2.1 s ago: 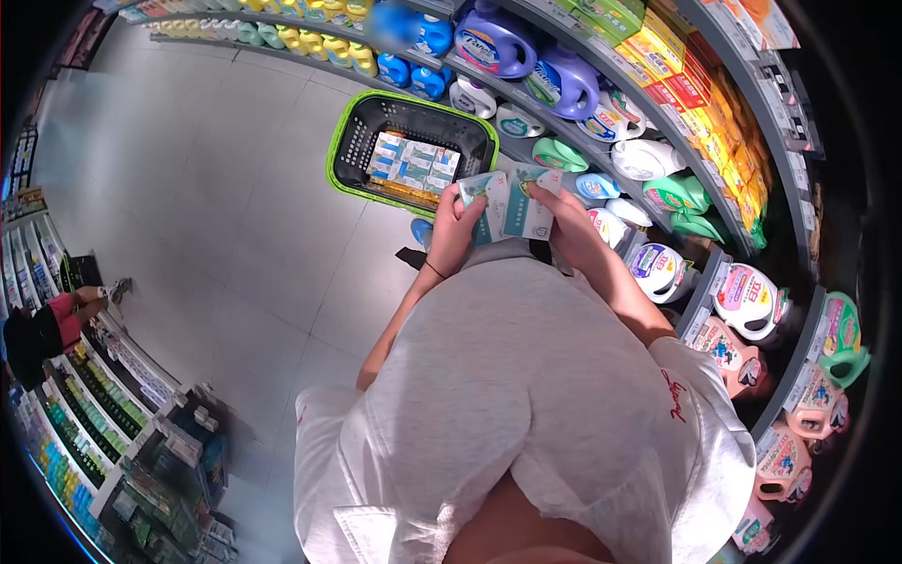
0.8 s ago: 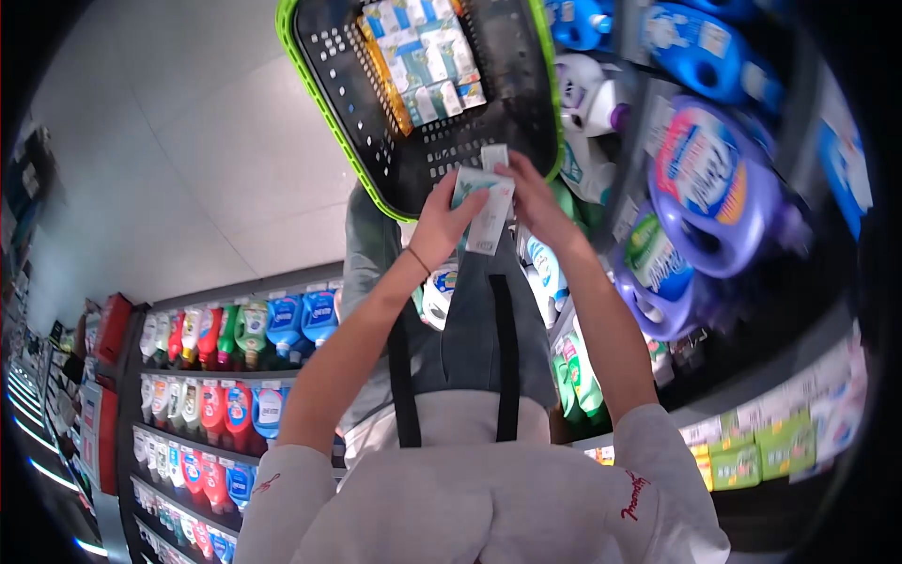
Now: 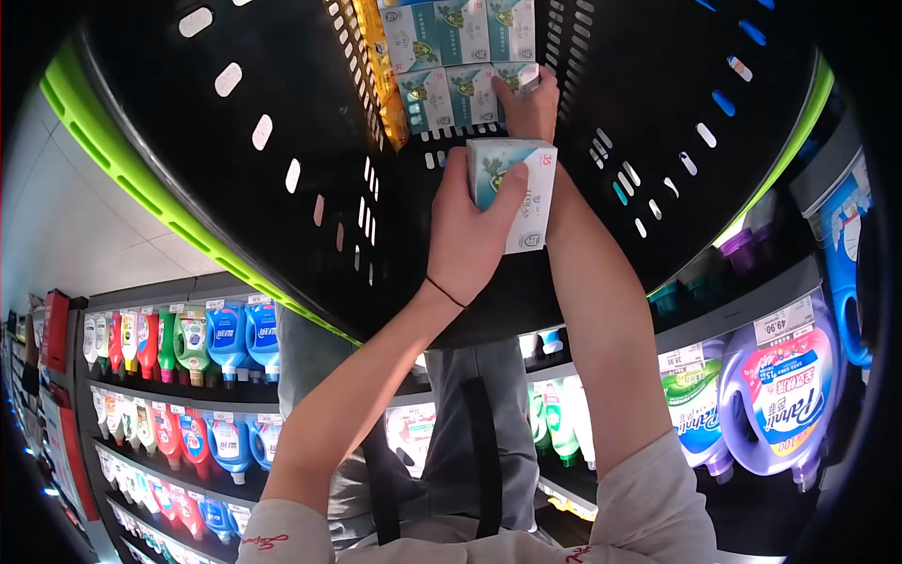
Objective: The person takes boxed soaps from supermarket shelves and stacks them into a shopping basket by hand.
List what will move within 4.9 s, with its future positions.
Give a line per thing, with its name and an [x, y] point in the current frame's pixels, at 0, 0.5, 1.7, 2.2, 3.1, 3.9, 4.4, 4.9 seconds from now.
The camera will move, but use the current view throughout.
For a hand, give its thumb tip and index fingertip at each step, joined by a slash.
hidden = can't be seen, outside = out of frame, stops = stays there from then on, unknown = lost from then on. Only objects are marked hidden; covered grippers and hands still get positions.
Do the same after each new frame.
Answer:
teal and white soap box: [512, 195] [488, 134] outside hidden hidden outside outside [463, 10]
teal and white soap box: [516, 85] [517, 84] [487, 79] stops
left hand: [520, 166]/[498, 165] [499, 135]/[470, 125] [451, 112]/[418, 80] [490, 135]/[468, 104] [502, 129]/[481, 98] [509, 131]/[488, 101] [508, 141]/[488, 103] [513, 146]/[492, 112]
right hand: [491, 81]/[543, 70] [532, 83]/[542, 77] outside outside outside [477, 30]/outside [437, 38]/outside [444, 13]/outside

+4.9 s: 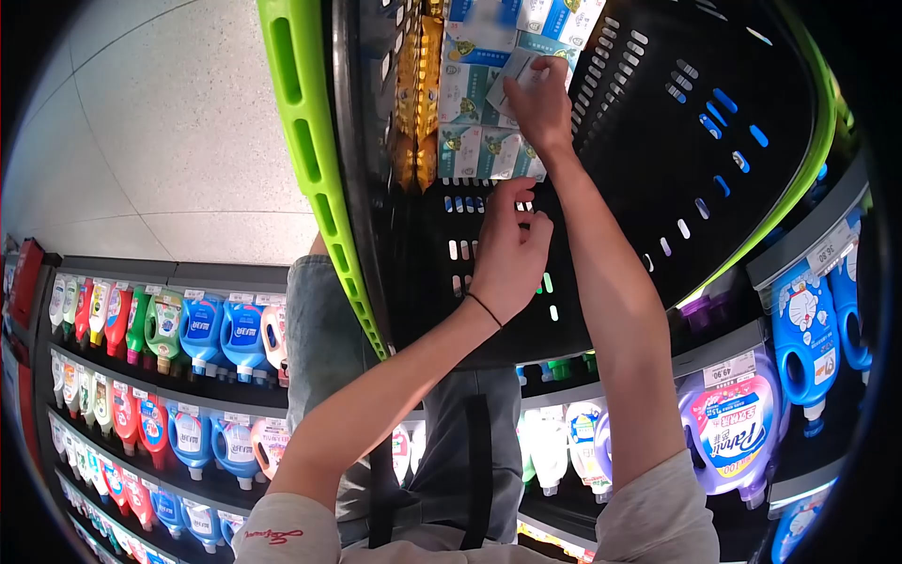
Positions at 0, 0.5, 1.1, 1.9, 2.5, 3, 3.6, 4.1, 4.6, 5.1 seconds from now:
teal and white soap box: [517, 85] [454, 19] [471, 25] [528, 31] [507, 43] [542, 54] [512, 6] outside [513, 12] [526, 25]
left hand: [543, 219]/[530, 187] [546, 226]/[534, 194] [542, 224]/[532, 192] [549, 227]/[539, 197] [545, 226]/[537, 191] [547, 221]/[539, 200] [545, 233]/[544, 207] [550, 234]/[549, 207] stops
right hand: [503, 84]/[535, 69] outside [473, 18]/[517, 1] [535, 27]/[568, 25] [523, 54]/[528, 52] [533, 71]/[564, 57] [488, 14]/outside [507, 2]/outside outside [525, 33]/outside

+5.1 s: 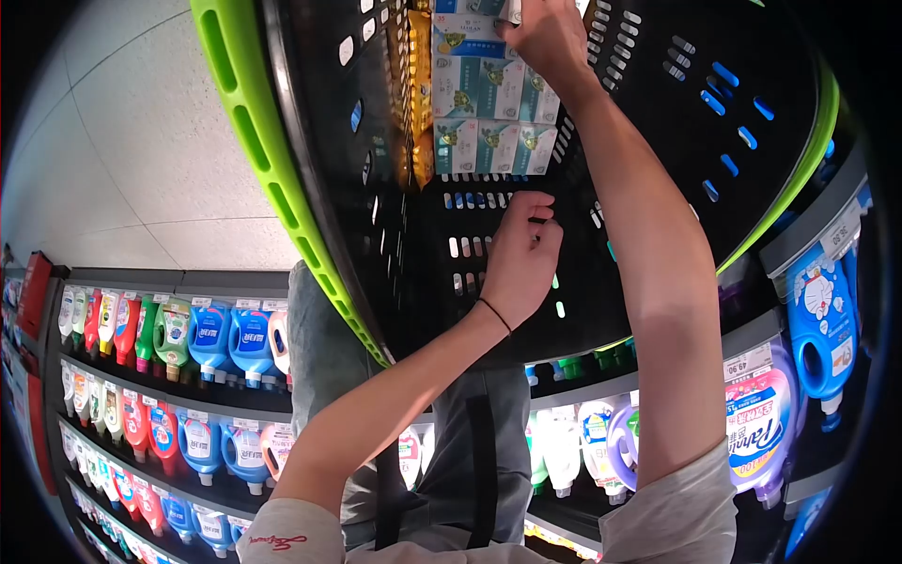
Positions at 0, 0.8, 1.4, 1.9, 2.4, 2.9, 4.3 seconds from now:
left hand: [550, 229]/[549, 204] [552, 222]/[547, 200] [546, 223]/[542, 198] [519, 446]/[532, 436] outside outside [269, 508]/[256, 458]
right hand: [513, 19]/outside outside outside [567, 393]/[539, 375] outside outside outside

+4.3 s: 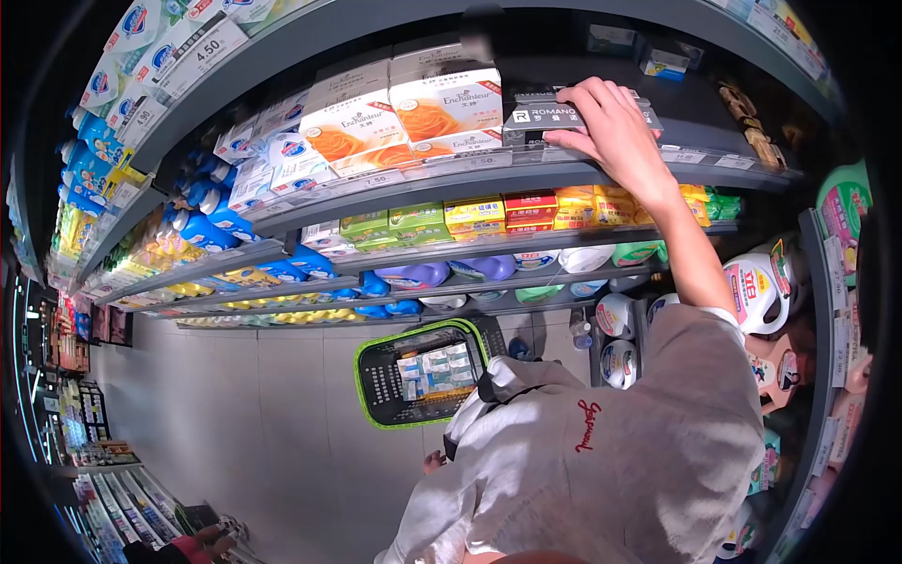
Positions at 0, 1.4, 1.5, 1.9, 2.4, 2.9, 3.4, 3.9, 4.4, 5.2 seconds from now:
grey Romano soap box: [541, 118] [434, 436] [420, 442] [417, 468] [406, 436] [423, 391] stops
grey Romano soap box: [543, 94] [427, 412] [422, 421] [425, 445] [460, 402] [446, 367] [442, 383] [443, 378] [439, 375] [436, 379]
left hand: [433, 452]/[435, 450] [400, 403]/[414, 384] [394, 416]/[415, 397] [405, 464]/[410, 434] [407, 441]/[410, 426] [427, 391]/[427, 390] [427, 388]/[430, 388] [425, 388]/[425, 388] [419, 386]/[424, 386] [419, 386]/[415, 383]
right hand: [557, 136]/[571, 101] [449, 422]/[433, 386] [440, 432]/[423, 401] [410, 459]/[418, 444] [442, 375]/[458, 391] [443, 353]/[448, 355] [446, 371]/[450, 371] [447, 367]/[453, 368] [442, 364]/[449, 363] [435, 373]/[439, 369]

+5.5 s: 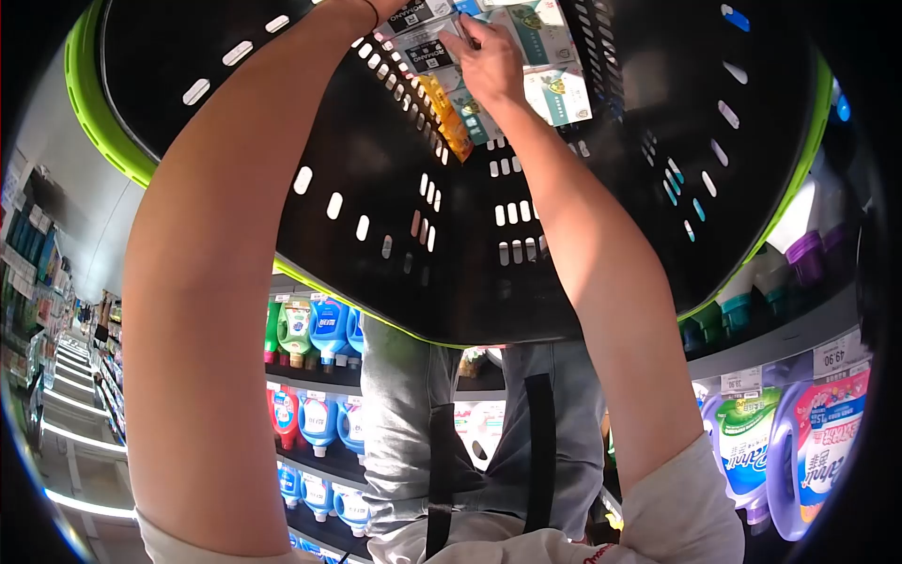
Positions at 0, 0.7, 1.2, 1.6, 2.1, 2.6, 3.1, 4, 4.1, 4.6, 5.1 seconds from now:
grey Romano soap box: [414, 14] [423, 20] [400, 1] stops
left hand: outside [432, 5]/outside [485, 344]/[530, 296] [222, 411]/[214, 385] [217, 456]/[225, 441] [288, 555]/[277, 527] [271, 476]/[263, 444] [268, 462]/[264, 433] [264, 449]/[262, 420] [271, 474]/[266, 446] unknown
right hand: [444, 40]/[466, 19] [448, 35]/[476, 18] [556, 368]/[544, 341] [515, 540]/[514, 519] outside unknown

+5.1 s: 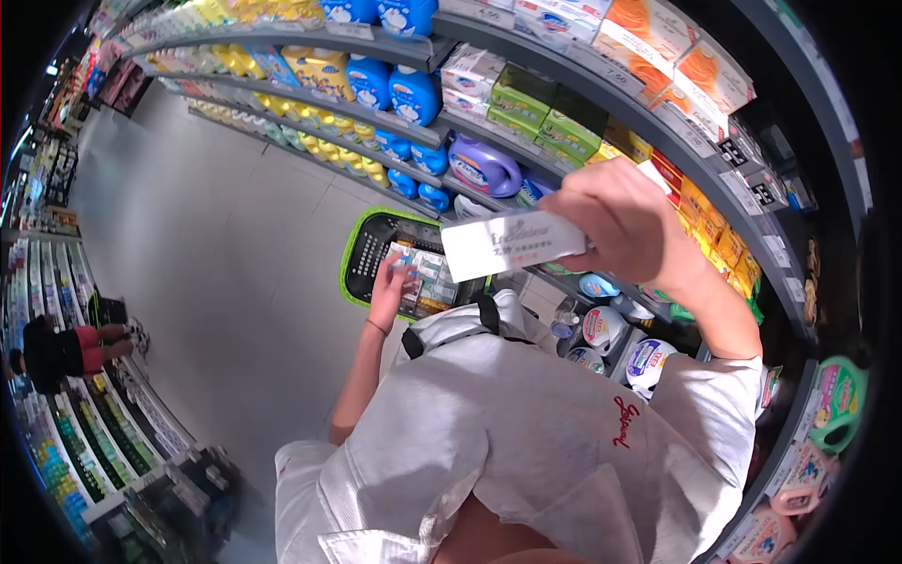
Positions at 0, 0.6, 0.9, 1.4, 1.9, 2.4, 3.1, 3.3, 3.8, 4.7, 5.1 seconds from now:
white and orange Enchanteur soap box: [513, 243] [397, 351] [384, 337] [402, 315] [442, 299] stops
white and orange Enchanteur soap box: hidden hidden [419, 314] [433, 286] [429, 296] stops
left hand: [402, 266]/[400, 254] [385, 362]/[423, 312] [375, 344]/[397, 306] [396, 315]/[407, 301] [442, 297]/[443, 296] [447, 300]/[442, 297] [422, 294]/[415, 294] [405, 304]/[398, 298] [409, 308]/[408, 302] [400, 304]/[399, 301] [401, 339]/[403, 341]
right hand: [567, 257]/[555, 204] [420, 344]/[401, 316] [413, 274]/[418, 289] [433, 272]/[438, 273] [426, 286]/[432, 287] [427, 289]/[429, 284] [437, 283]/[439, 284] [441, 289]/[444, 285] [437, 293]/[438, 287] [453, 262]/[456, 267] [475, 258]/[474, 257]

